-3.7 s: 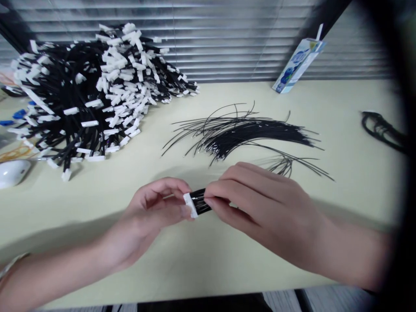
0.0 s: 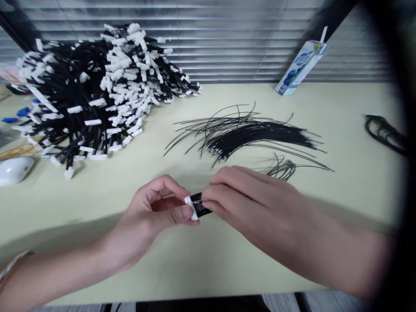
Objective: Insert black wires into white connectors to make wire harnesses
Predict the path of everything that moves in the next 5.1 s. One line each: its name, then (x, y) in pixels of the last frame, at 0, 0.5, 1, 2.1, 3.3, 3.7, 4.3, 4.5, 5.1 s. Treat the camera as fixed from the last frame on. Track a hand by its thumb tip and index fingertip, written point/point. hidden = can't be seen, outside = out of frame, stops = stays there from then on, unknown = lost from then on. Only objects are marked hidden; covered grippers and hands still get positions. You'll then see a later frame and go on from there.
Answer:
single black wire: (202, 202) (200, 200) (202, 202) (202, 202) (202, 195) (203, 197) (203, 191) stops
right hand: (225, 205)/(215, 212) (229, 205)/(212, 211) (231, 196)/(219, 208) (224, 201)/(221, 217) (220, 193)/(211, 202) (214, 198)/(212, 207) (220, 188)/(204, 194) (214, 190)/(205, 195) (222, 196)/(213, 201)

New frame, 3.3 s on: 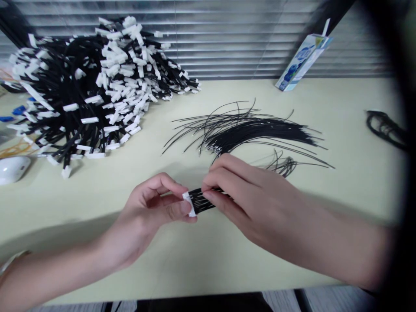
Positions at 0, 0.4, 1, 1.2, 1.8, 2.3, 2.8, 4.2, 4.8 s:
right hand: (219, 191)/(210, 200) (212, 196)/(211, 205) (219, 186)/(202, 192) (212, 188)/(204, 194) (221, 193)/(212, 199) (215, 195)/(212, 204) (221, 197)/(208, 204) (224, 179)/(197, 174) (222, 200)/(217, 212)

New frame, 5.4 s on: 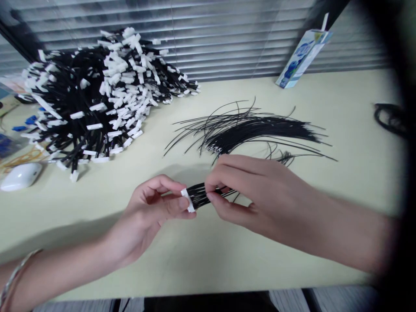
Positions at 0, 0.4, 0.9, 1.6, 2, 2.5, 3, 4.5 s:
black wire harness with white connectors: (196, 197) (196, 197) (196, 197) (196, 197) (195, 197) (204, 200) (204, 199) (192, 194)
right hand: (216, 189)/(216, 198) (217, 192)/(218, 201) (220, 190)/(220, 201) (219, 188)/(218, 199) (217, 188)/(217, 201) (209, 171)/(216, 186) (219, 138)/(216, 144) (218, 190)/(222, 199)

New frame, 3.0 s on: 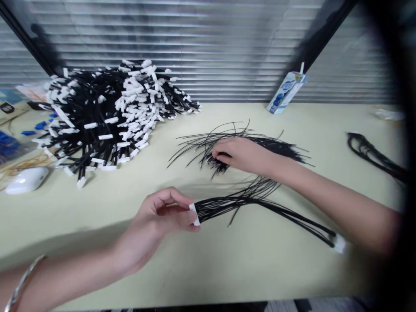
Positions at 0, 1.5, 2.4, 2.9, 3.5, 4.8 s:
black wire harness with white connectors: (208, 209) (197, 204) (197, 205) (197, 207) stops
single black wire: hidden (204, 201) (203, 205) (202, 204) (202, 205) (198, 207)
left hand: (198, 214)/(191, 206) (191, 209)/(186, 201) (190, 210)/(187, 201) (191, 213)/(186, 201) (192, 215)/(187, 204) (192, 211)/(186, 202)
right hand: (219, 154)/(216, 159) (220, 202)/(223, 210) (230, 219)/(226, 214) (226, 210)/(225, 215) (223, 204)/(227, 215) (217, 202)/(215, 211)

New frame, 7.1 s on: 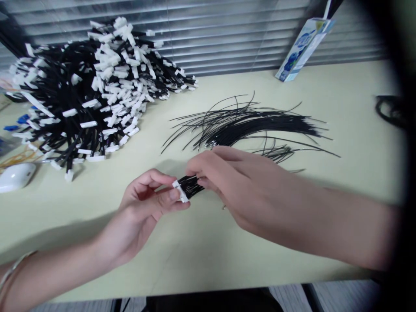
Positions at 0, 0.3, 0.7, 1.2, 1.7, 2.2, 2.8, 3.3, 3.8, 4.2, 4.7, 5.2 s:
single black wire: (196, 179) (196, 182) (196, 186) (194, 188) (194, 188) (192, 189) (192, 188) (192, 187) (192, 186) (192, 188) stops
right hand: (231, 178)/(199, 190) (232, 187)/(203, 201) (225, 187)/(209, 203) (228, 200)/(211, 205) (225, 196)/(210, 203) (220, 192)/(208, 203) (218, 182)/(200, 182) (219, 185)/(192, 191) (226, 192)/(210, 202) (223, 192)/(210, 200) (227, 193)/(212, 200) (221, 188)/(212, 204)

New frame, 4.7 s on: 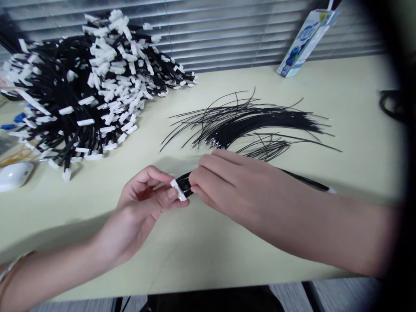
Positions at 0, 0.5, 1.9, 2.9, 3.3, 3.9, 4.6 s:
black wire harness with white connectors: (184, 186) (183, 187) (194, 185) (181, 187) stops
single black wire: hidden hidden (191, 130) (184, 185) (189, 183) (192, 188) (192, 188)
right hand: (226, 191)/(211, 199) (220, 186)/(211, 202) (200, 131)/(191, 136) (223, 187)/(187, 190) (230, 185)/(199, 195) (205, 184)/(204, 200) (205, 185)/(205, 197)

